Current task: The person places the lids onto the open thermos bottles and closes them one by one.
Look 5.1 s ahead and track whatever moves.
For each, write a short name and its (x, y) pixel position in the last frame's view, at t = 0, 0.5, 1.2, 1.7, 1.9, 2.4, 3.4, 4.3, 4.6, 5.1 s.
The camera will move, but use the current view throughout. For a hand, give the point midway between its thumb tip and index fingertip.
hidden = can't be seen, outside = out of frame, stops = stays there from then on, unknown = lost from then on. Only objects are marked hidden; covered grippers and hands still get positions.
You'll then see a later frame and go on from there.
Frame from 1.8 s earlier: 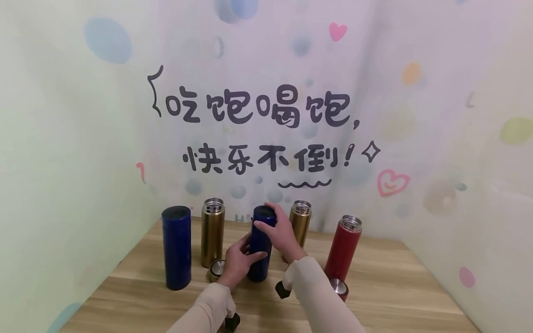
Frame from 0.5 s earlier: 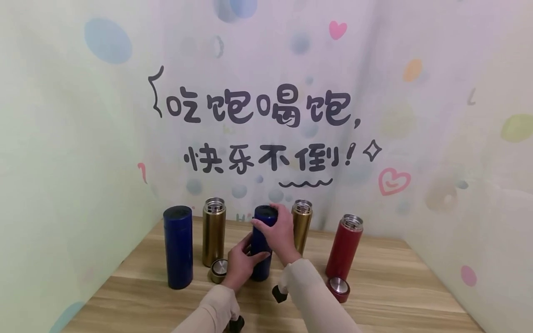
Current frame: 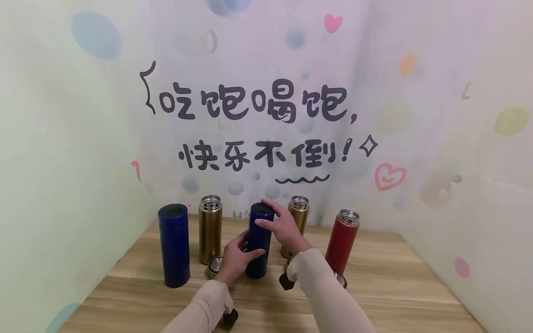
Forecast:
blue thermos bottle: (259, 245) (258, 247) (258, 245) (253, 239) (253, 238) stops
blue thermos lid: (262, 210) (261, 210) (261, 209) (256, 205) (255, 204) stops
left hand: (257, 236) (257, 237) (257, 235) (252, 231) (252, 230) (250, 228) (251, 234) (284, 224) (288, 220) (289, 223)
right hand: (258, 209) (257, 209) (261, 210) (267, 224) (269, 228) (279, 239) (292, 257) (294, 262) (296, 260) (299, 263)

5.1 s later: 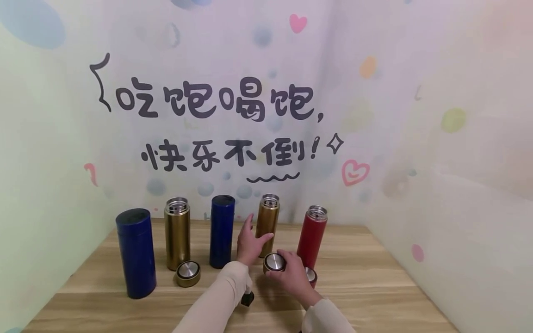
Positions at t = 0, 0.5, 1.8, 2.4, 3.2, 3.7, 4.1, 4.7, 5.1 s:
gold thermos bottle: (266, 226) (266, 226) (263, 237) stops
gold lid with steel top: (274, 265) (277, 266) (283, 213) (273, 204) stops
left hand: (261, 222) (266, 226) (263, 237) stops
right hand: (271, 262) (274, 264) (282, 211) (270, 200) (265, 201) stops

